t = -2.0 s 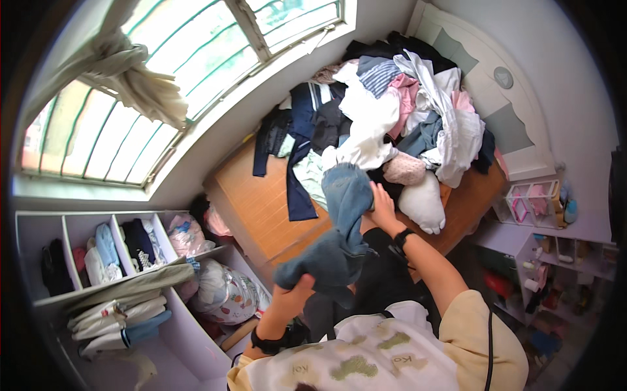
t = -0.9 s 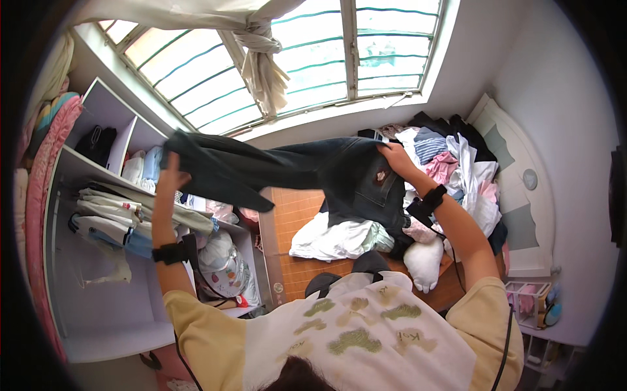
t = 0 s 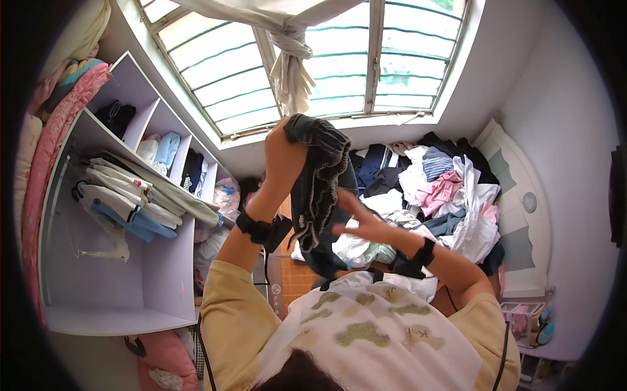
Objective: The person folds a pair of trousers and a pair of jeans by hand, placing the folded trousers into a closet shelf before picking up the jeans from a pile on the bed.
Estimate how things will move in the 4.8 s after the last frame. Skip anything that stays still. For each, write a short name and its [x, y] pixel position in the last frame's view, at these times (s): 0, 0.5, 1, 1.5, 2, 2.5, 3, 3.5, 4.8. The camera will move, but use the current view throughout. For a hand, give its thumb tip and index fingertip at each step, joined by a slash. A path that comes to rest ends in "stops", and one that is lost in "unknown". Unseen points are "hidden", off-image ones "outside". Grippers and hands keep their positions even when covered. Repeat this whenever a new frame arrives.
blue denim jeans: [321, 186] [304, 182] [299, 133] [314, 142] [328, 158] [337, 114] [341, 155] [333, 190] [304, 217]
left hand: [304, 132]/[305, 123] [292, 126]/[293, 117] [192, 94]/[188, 91] [195, 82]/[206, 83] [219, 116]/[229, 91] [247, 50]/[233, 44] [316, 150]/[317, 151] [338, 188]/[323, 170] [275, 217]/[288, 160]
right hand: [334, 231]/[337, 188] [316, 221]/[317, 199] [373, 45]/[378, 30] [394, 68]/[378, 34] [408, 54]/[404, 48] [399, 6]/[391, 1] [361, 137]/[371, 130] [339, 188]/[342, 172] [296, 206]/[295, 181]

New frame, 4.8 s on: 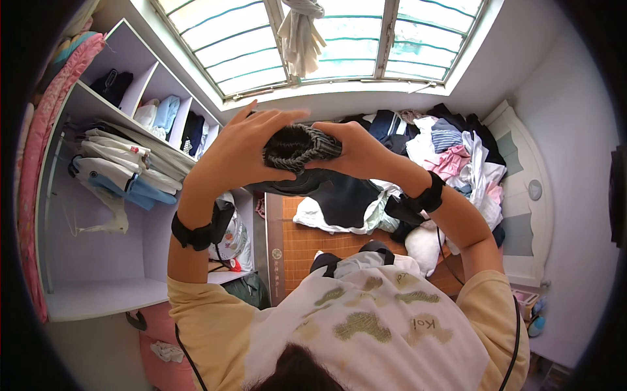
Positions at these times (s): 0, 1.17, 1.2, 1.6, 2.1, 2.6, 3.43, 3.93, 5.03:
blue denim jeans: [318, 178] [287, 257] [289, 261] [314, 288] [307, 297] [301, 272] [304, 241] [322, 226] [302, 233]
large white garment: [328, 221] [328, 221] [328, 221] [328, 173] [333, 193] [456, 146] [400, 200] hidden hidden
left hand: [286, 177]/[304, 114] [283, 296]/[271, 289] [292, 297]/[279, 289] [323, 328]/[309, 328] [303, 344]/[286, 344] [301, 291]/[287, 292] [334, 239]/[325, 236] [324, 259]/[335, 242] [293, 319]/[295, 320]
right hand: [310, 165]/[310, 138] [377, 251]/[379, 249] [378, 251]/[381, 248] [371, 203]/[365, 189] [379, 208]/[382, 212] [529, 137]/[528, 136] [345, 239]/[343, 222] [349, 224]/[349, 213] [343, 158]/[338, 153]

